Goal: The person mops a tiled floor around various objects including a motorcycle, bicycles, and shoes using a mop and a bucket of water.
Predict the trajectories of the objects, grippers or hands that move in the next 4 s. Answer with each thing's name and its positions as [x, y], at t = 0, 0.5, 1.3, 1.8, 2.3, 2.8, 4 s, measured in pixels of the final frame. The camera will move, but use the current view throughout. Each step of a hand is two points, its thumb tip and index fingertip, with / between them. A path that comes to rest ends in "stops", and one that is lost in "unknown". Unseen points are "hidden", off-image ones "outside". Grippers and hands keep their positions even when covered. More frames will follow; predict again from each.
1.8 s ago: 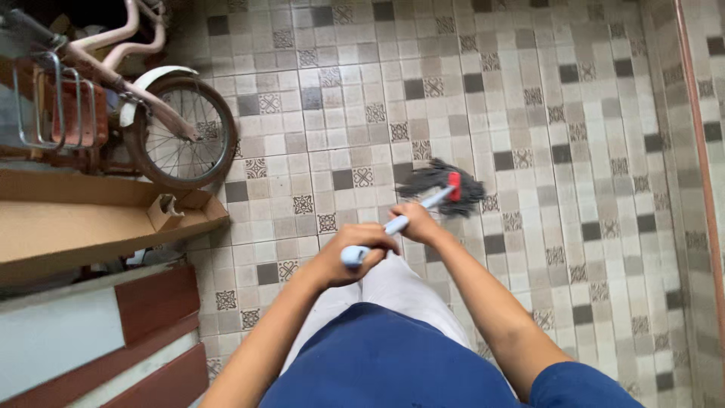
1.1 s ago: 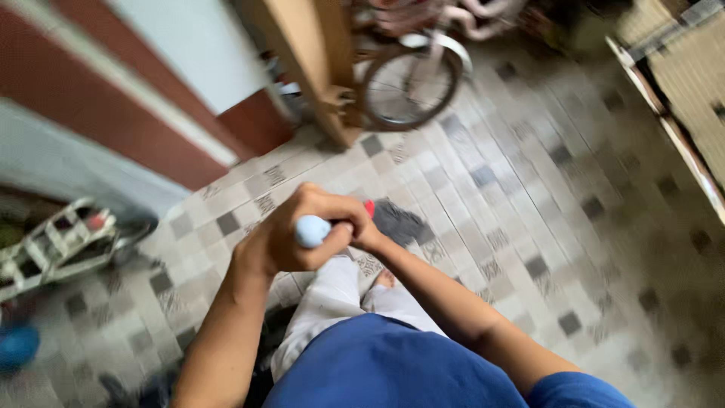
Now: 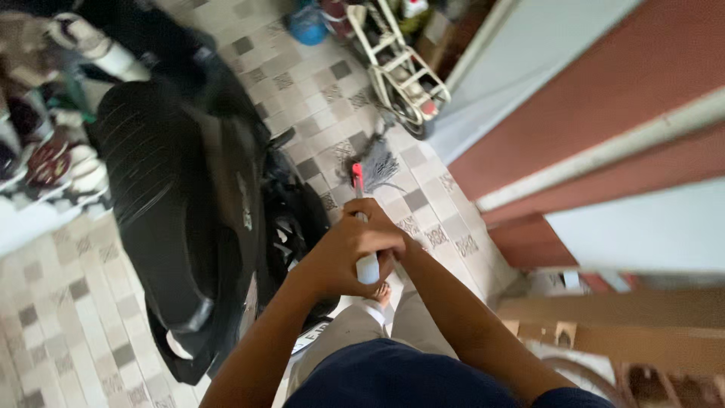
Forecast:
grey string mop with light blue handle: [359, 190] [380, 184] [259, 13] outside outside outside outside
left hand: [389, 264]/[396, 258] [362, 147]/[378, 134] [303, 47]/[296, 16] outside outside outside outside
right hand: [352, 232]/[361, 228] [344, 209]/[339, 196] [280, 80]/[279, 69] [253, 8]/[253, 4] outside outside outside

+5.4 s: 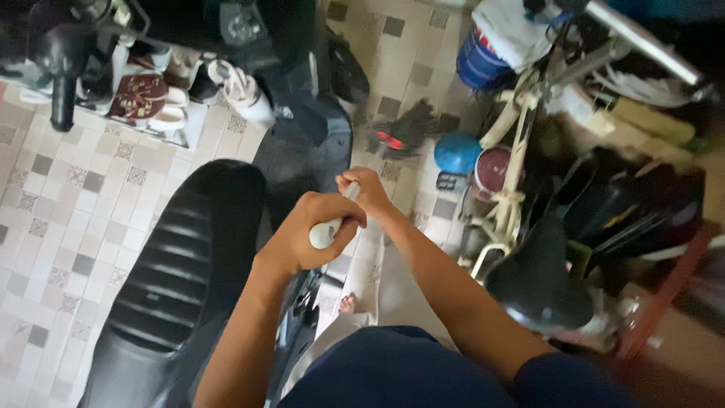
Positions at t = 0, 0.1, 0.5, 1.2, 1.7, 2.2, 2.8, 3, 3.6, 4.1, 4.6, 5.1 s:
grey string mop with light blue handle: [372, 162] [346, 188] [370, 293] [340, 385] outside outside outside outside outside outside outside outside
left hand: [355, 227]/[360, 224] [336, 262]/[342, 259] [323, 377]/[332, 374] outside outside outside outside outside outside outside outside outside
right hand: [336, 182]/[350, 190] [319, 202]/[333, 209] [333, 300]/[345, 290] [321, 354]/[321, 344] outside outside outside outside outside outside outside outside

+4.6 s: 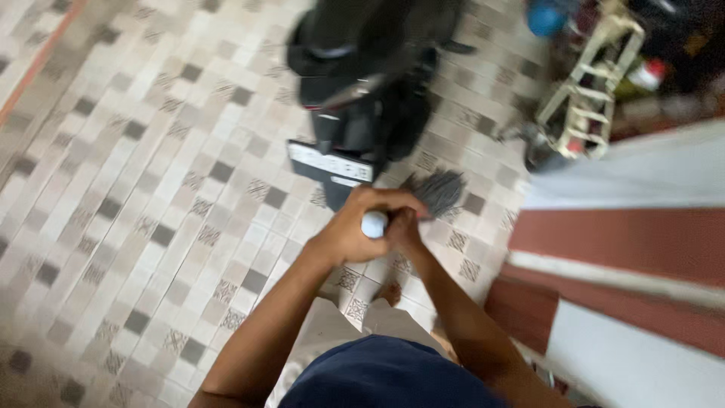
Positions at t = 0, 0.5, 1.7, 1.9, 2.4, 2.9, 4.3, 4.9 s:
grey string mop with light blue handle: [417, 211] [112, 241] outside outside outside outside outside outside
left hand: [406, 220]/[425, 216] [156, 281]/[168, 264] outside outside outside outside outside outside
right hand: [379, 207]/[383, 201] [155, 248]/[154, 238] outside outside outside outside outside outside

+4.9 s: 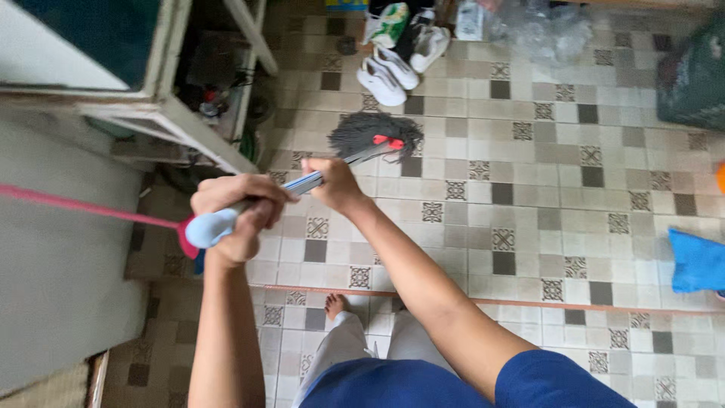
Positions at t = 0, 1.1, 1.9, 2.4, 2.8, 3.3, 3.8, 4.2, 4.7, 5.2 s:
grey string mop with light blue handle: [351, 160] [553, 180] [471, 261] [270, 378] [382, 406] outside outside outside outside outside
left hand: [264, 202]/[280, 195] [525, 212]/[542, 209] [408, 319]/[412, 322] outside outside outside outside outside outside outside
right hand: [301, 165]/[311, 178] [473, 170]/[477, 181] [405, 243]/[402, 243] [239, 357]/[258, 351] [337, 373]/[353, 373] outside outside [289, 398]/[300, 389] outside [321, 404]/[324, 403]

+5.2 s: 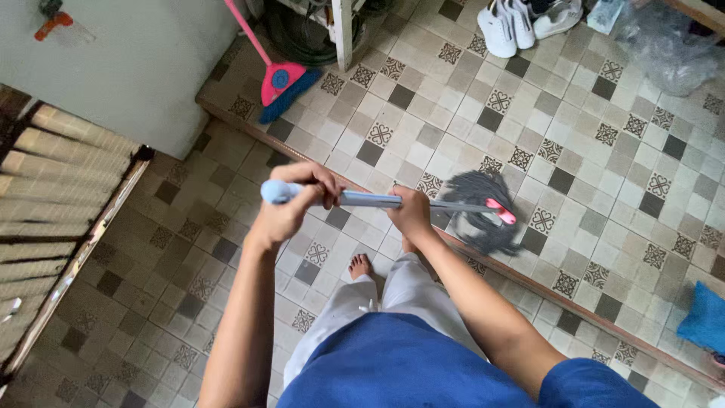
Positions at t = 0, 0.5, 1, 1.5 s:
grey string mop with light blue handle: [435, 205] [308, 174] [477, 253] [714, 386]
left hand: [319, 190]/[330, 195] [167, 222]/[193, 226] [412, 297]/[426, 290] outside
right hand: [386, 200]/[389, 201] [249, 170]/[265, 182] [396, 220]/[396, 219] [619, 327]/[624, 325]

